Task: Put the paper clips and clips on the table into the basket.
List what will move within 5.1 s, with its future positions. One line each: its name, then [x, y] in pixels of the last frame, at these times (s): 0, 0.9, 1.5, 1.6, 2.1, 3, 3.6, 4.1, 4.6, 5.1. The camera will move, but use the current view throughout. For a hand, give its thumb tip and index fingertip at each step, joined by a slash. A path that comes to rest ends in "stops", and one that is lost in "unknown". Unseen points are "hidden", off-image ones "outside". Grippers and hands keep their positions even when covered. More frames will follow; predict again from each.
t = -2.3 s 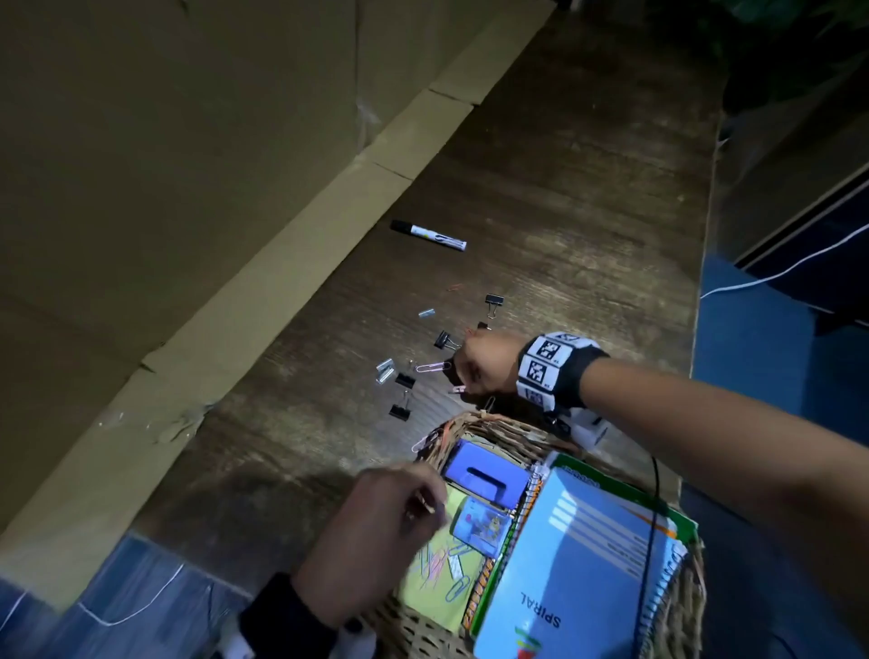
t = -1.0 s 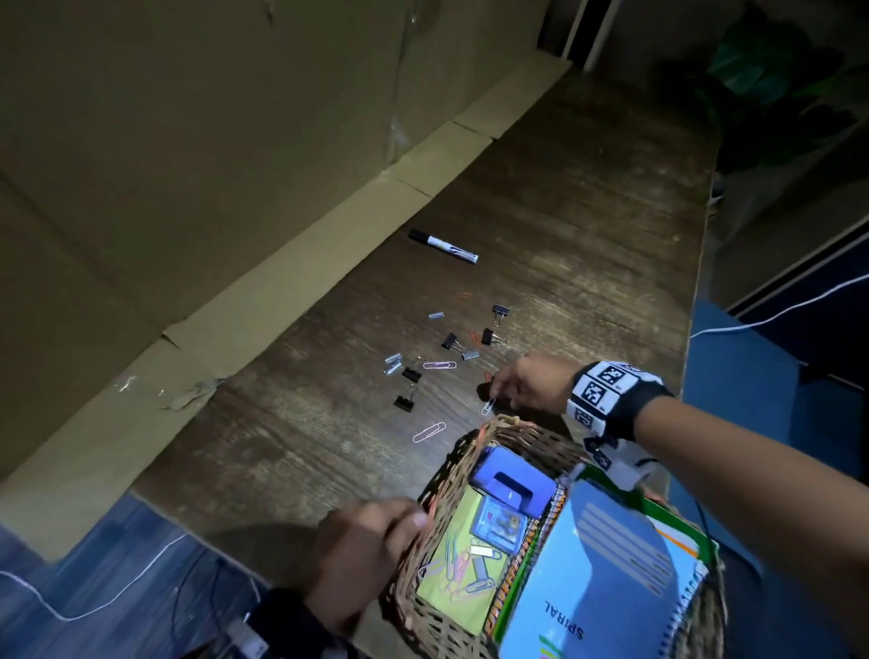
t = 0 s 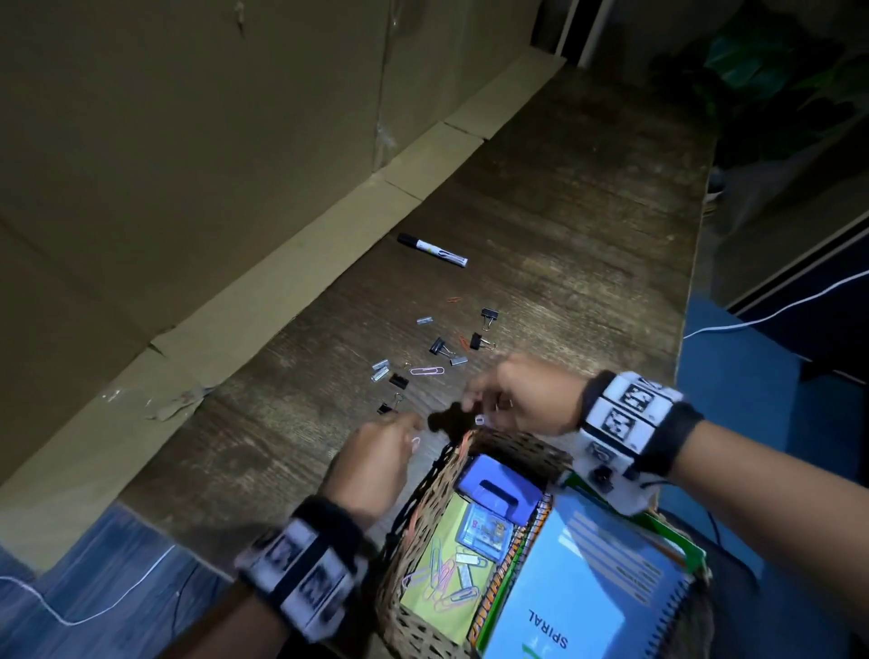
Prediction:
black binder clip: [386, 409] [393, 424] [397, 434] [419, 487] [451, 587] [451, 587] [451, 587] [451, 587] hidden hidden
small strip of staples: [380, 374] [380, 374] [380, 374] [380, 374] [380, 374] [384, 368] [371, 386] [441, 533] hidden hidden
small strip of staples: [459, 360] [459, 360] [459, 360] [459, 360] [459, 360] hidden hidden [483, 371] hidden hidden
left hand: [407, 440]/[424, 438] [373, 417]/[393, 396] [396, 442]/[397, 429] [422, 491]/[421, 471] [417, 543]/[425, 491] [365, 370]/[381, 364] [363, 388]/[374, 384] [443, 534]/[448, 511] [429, 600]/[443, 578] [385, 509]/[363, 509]
right hand: [488, 416]/[471, 415] [520, 357]/[499, 351] [486, 378]/[488, 381] [489, 382]/[491, 387] [498, 435]/[485, 435] [470, 363]/[455, 356] [463, 362]/[449, 348] [490, 386]/[477, 381] [487, 514]/[475, 516] [467, 564]/[443, 571]

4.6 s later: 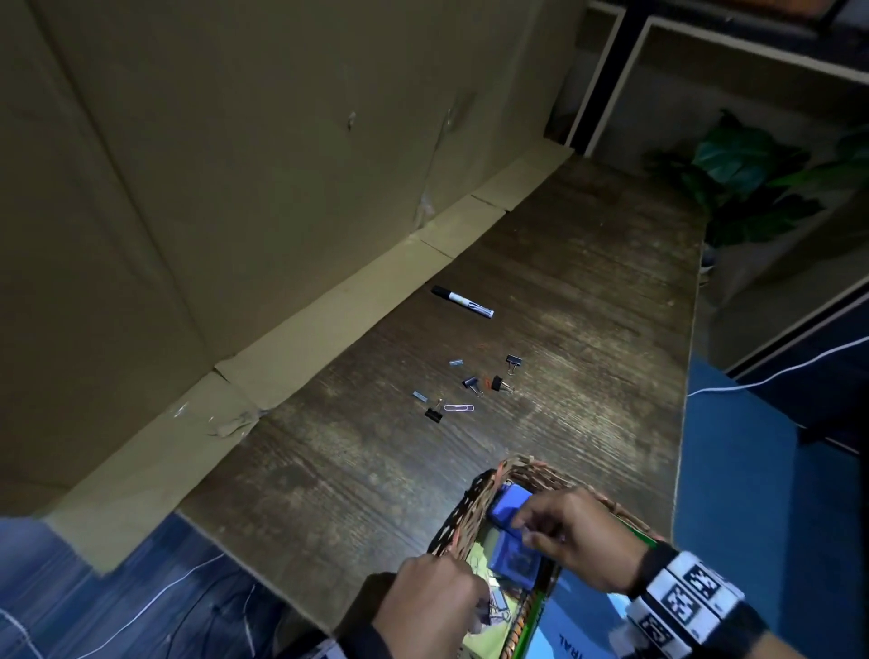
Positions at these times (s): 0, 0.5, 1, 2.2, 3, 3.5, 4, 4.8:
black binder clip: [433, 414] [433, 414] [433, 414] [433, 414] [433, 414] [434, 412] [431, 433] [494, 588]
black binder clip: [513, 360] [513, 360] [513, 360] [513, 360] [513, 360] [513, 360] [512, 362] [549, 387]
pink paper clip: [459, 408] [459, 408] [459, 408] [459, 381] [506, 556] hidden hidden hidden
small strip of staples: [420, 395] [420, 395] [420, 395] [399, 442] hidden hidden hidden hidden
left hand: [472, 612]/[482, 595] [437, 521]/[415, 522] [409, 395]/[418, 388] [407, 445]/[412, 443] [434, 500]/[433, 494] [442, 418]/[432, 403] [432, 438]/[443, 427] [515, 588]/[545, 548]
right hand: [524, 533]/[513, 536] [508, 577]/[487, 583] [495, 410]/[478, 396] [470, 388]/[469, 385] [521, 552]/[512, 557] [528, 490]/[509, 491] [513, 372]/[500, 361] [549, 400]/[541, 389]

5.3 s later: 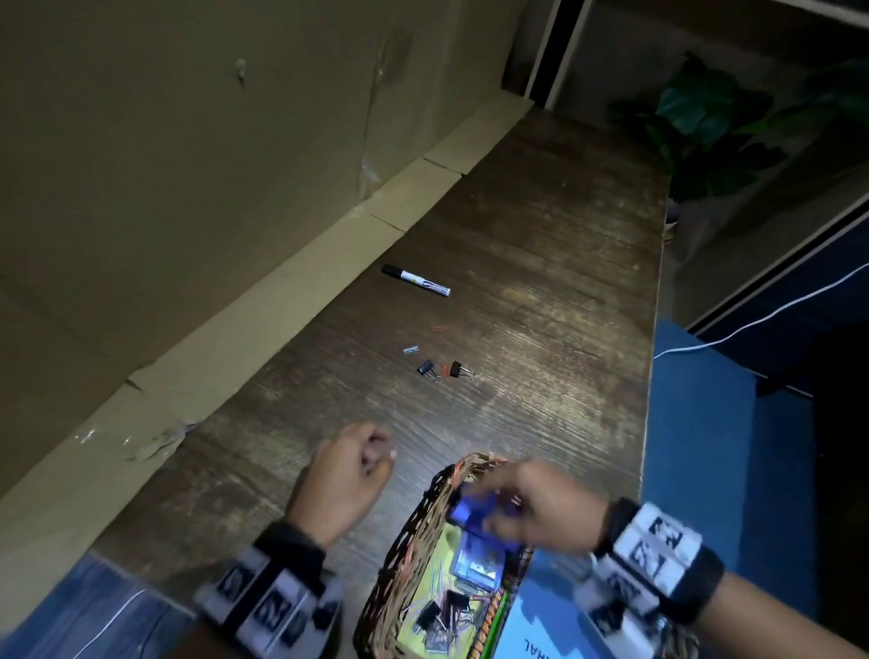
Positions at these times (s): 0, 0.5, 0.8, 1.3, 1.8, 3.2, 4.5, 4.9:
black binder clip: [425, 368] [425, 368] [424, 389] [422, 433] [418, 498] hidden hidden hidden
black binder clip: [456, 370] [454, 362] [451, 359] [482, 368] [474, 588] hidden hidden hidden
left hand: [396, 460]/[398, 454] [426, 365]/[420, 355] [426, 367]/[420, 361] [401, 407]/[407, 396] [421, 509]/[436, 500] [406, 365]/[407, 356] [441, 549]/[437, 540] [573, 605]/[550, 596]
right hand: [487, 528]/[459, 505] [463, 371]/[456, 360] [454, 374]/[457, 361] [484, 383]/[482, 372] [489, 580]/[471, 548] [461, 381]/[456, 358] [449, 377]/[452, 372] [475, 372]/[470, 371]

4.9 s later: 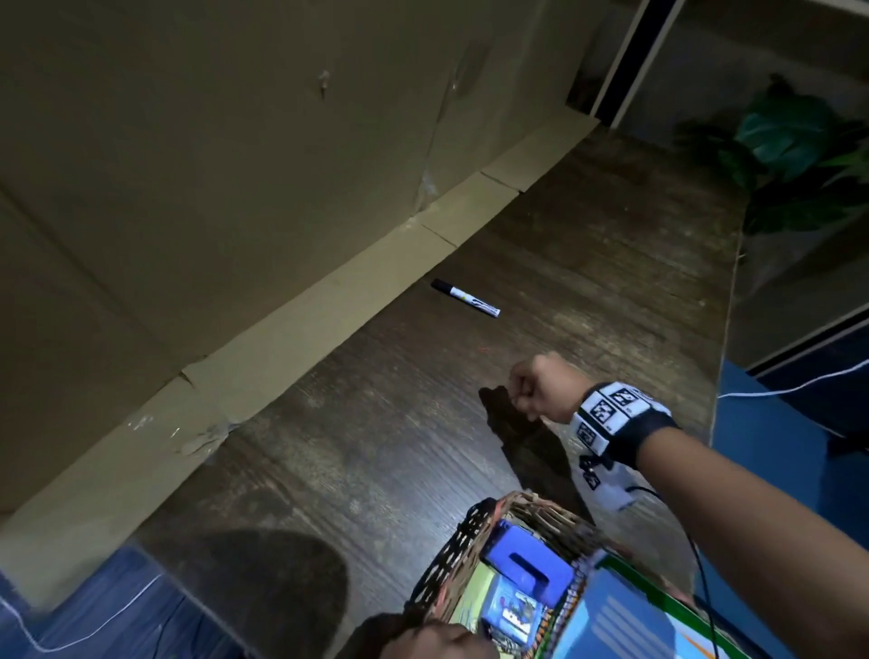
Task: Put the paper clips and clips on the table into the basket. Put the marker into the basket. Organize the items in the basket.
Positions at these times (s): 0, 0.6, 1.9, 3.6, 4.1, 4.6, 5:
woven wicker basket: [570, 598] [570, 598] [570, 598] [570, 598] [569, 635] outside outside
white marker with black cap: [466, 298] [466, 298] [467, 301] [466, 592] [453, 609] [478, 560] [502, 514]
left hand: outside/[584, 657] [388, 601]/[385, 537] [462, 322]/[462, 301] outside unknown
right hand: [523, 403]/[518, 402] [538, 523]/[505, 530] [578, 394]/[571, 399] outside unknown

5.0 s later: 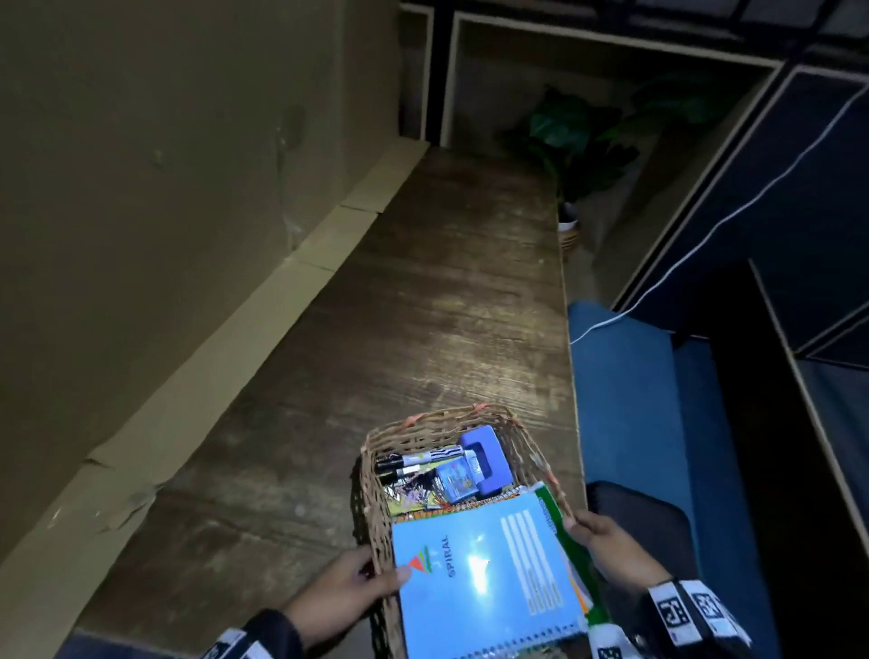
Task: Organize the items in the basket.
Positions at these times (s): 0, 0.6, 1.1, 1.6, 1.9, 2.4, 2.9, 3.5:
woven wicker basket: [475, 543] [464, 520] [466, 502] [516, 324] [521, 302] [514, 308] stops
white marker with black cap: [420, 459] [448, 424] [454, 410] [513, 261] [515, 253] [511, 260] stops
left hand: [408, 575]/[420, 556] [395, 509]/[401, 505] [391, 544]/[399, 505] [449, 346]/[464, 333] [465, 318]/[477, 307] [472, 296]/[460, 298] [467, 294]/[468, 285] [473, 283]/[447, 277]
right hand: [563, 520]/[550, 525] [546, 544]/[546, 526] [546, 549]/[545, 519] [578, 363]/[577, 358] [575, 325]/[572, 332] [572, 304]/[584, 313] [574, 316]/[578, 291] [574, 311]/[594, 299]

